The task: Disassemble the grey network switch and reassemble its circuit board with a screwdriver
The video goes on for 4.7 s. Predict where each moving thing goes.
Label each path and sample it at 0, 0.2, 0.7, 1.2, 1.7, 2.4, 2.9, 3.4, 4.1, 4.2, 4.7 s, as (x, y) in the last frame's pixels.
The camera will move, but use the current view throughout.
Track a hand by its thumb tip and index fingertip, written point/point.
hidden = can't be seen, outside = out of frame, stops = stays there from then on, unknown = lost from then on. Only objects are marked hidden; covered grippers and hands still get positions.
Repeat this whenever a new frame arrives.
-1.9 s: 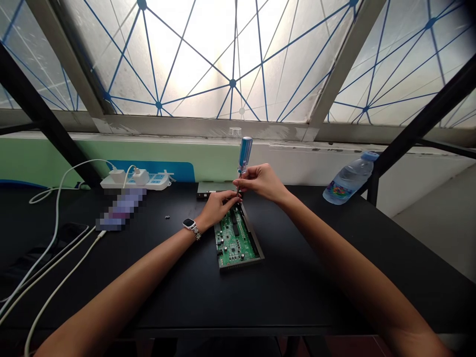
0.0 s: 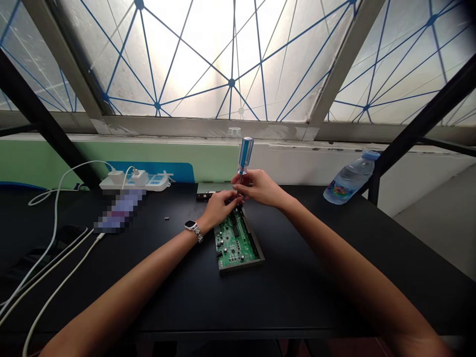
blue-handled screwdriver: (242, 168) (244, 166) (240, 167) (243, 166) (238, 167) (242, 168) (256, 161) (276, 193) (275, 196) (275, 197) (270, 202)
left hand: (243, 198)/(242, 202) (240, 198)/(242, 198) (242, 198)/(239, 199) (240, 198)/(242, 199) (240, 198)/(241, 201) (241, 198)/(241, 201) (233, 197)/(237, 194) (226, 220)/(227, 215) (227, 217)/(228, 218) (227, 217)/(228, 218) (225, 214)/(227, 216)
right hand: (235, 188)/(234, 186) (235, 187)/(237, 184) (232, 189)/(230, 187) (237, 189)/(236, 188) (233, 189)/(239, 191) (235, 189)/(236, 191) (240, 184)/(240, 184) (260, 197)/(260, 198) (260, 199)/(260, 201) stops

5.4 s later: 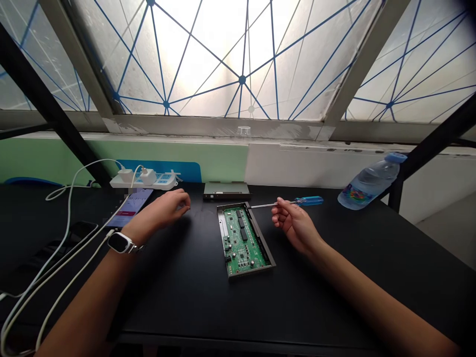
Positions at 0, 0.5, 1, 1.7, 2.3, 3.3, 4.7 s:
blue-handled screwdriver: (290, 202) (289, 202) (287, 202) (285, 202) (276, 173) (227, 168) (231, 170)
left hand: (187, 207)/(187, 210) (177, 219)/(177, 217) (176, 218)/(178, 219) (195, 208)/(195, 211) (229, 203)/(234, 204) (230, 202)/(231, 202) (232, 203)/(228, 204)
right hand: (276, 198)/(277, 206) (273, 200)/(274, 208) (271, 202)/(271, 210) (268, 202)/(269, 212) (258, 182)/(261, 193) (224, 182)/(226, 188) (221, 178)/(231, 184)

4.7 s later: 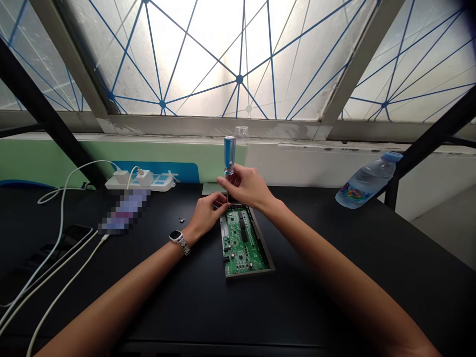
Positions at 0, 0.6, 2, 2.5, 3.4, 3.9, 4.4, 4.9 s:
right hand: (220, 179)/(230, 185) (221, 171)/(233, 181) (221, 172)/(232, 179) (224, 169)/(231, 177) (226, 171)/(230, 174) (226, 172)/(227, 173) (228, 170)/(232, 172) (225, 179)/(230, 177)

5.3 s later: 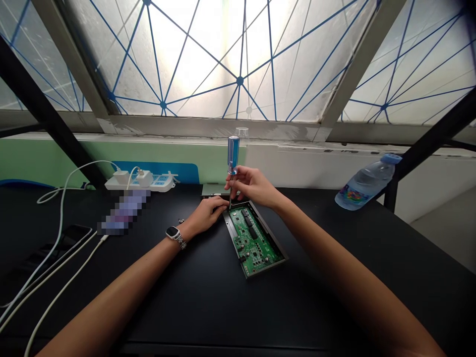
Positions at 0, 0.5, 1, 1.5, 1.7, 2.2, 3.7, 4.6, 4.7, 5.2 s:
right hand: (225, 183)/(228, 182) (226, 184)/(231, 185) (225, 182)/(222, 185) (223, 191)/(232, 188) (224, 190)/(230, 191) (224, 189)/(220, 190) (221, 197)/(220, 199) (228, 194)/(222, 193) (227, 194)/(223, 192) (224, 189)/(234, 190)

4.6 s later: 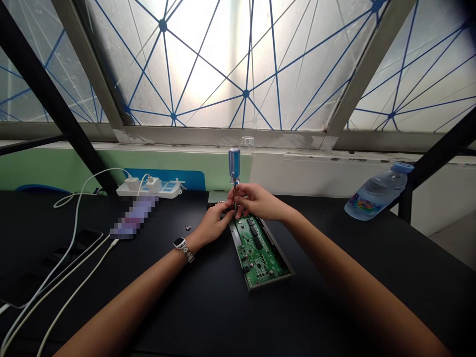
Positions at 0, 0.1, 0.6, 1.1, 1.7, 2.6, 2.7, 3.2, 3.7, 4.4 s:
blue-handled screwdriver: (235, 181) (236, 181) (239, 179) (237, 180) (249, 171) (283, 210) stops
left hand: (236, 212)/(239, 213) (236, 209)/(239, 215) (241, 209)/(238, 211) (238, 211)/(241, 214) (231, 213)/(233, 209) (229, 234)/(229, 235) (229, 235)/(229, 235) (227, 234)/(229, 235) stops
right hand: (235, 202)/(229, 201) (234, 201)/(230, 200) (231, 197)/(241, 198) (233, 200)/(231, 199) (237, 188)/(238, 190) (263, 218)/(270, 216) (263, 217)/(270, 215) (264, 217)/(271, 215) stops

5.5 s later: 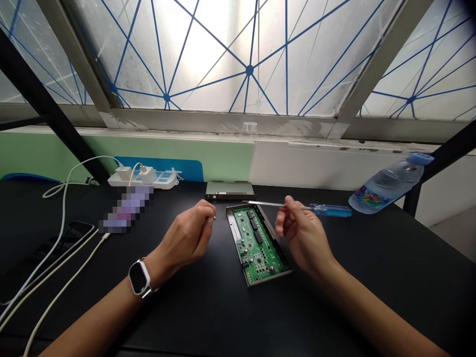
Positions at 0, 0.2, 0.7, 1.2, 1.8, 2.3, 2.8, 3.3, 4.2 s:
blue-handled screwdriver: (303, 208) (311, 206) (302, 208) (300, 209) (301, 210) (302, 210) (289, 219) (277, 227) (267, 207)
small silver screw: (214, 217) (200, 208) hidden hidden hidden hidden hidden hidden hidden
left hand: (210, 218)/(214, 223) (198, 209)/(195, 215) (184, 221)/(183, 224) (190, 226)/(190, 216) (186, 219)/(187, 222) (186, 225)/(191, 213) (226, 215)/(230, 210) (235, 203)/(236, 209) (233, 201)/(233, 207)
right hand: (286, 198)/(286, 214) (294, 195)/(293, 210) (286, 199)/(287, 215) (283, 201)/(286, 218) (283, 202)/(286, 220) (288, 203)/(296, 221) (275, 210)/(292, 228) (275, 226)/(288, 238) (251, 233)/(259, 239)

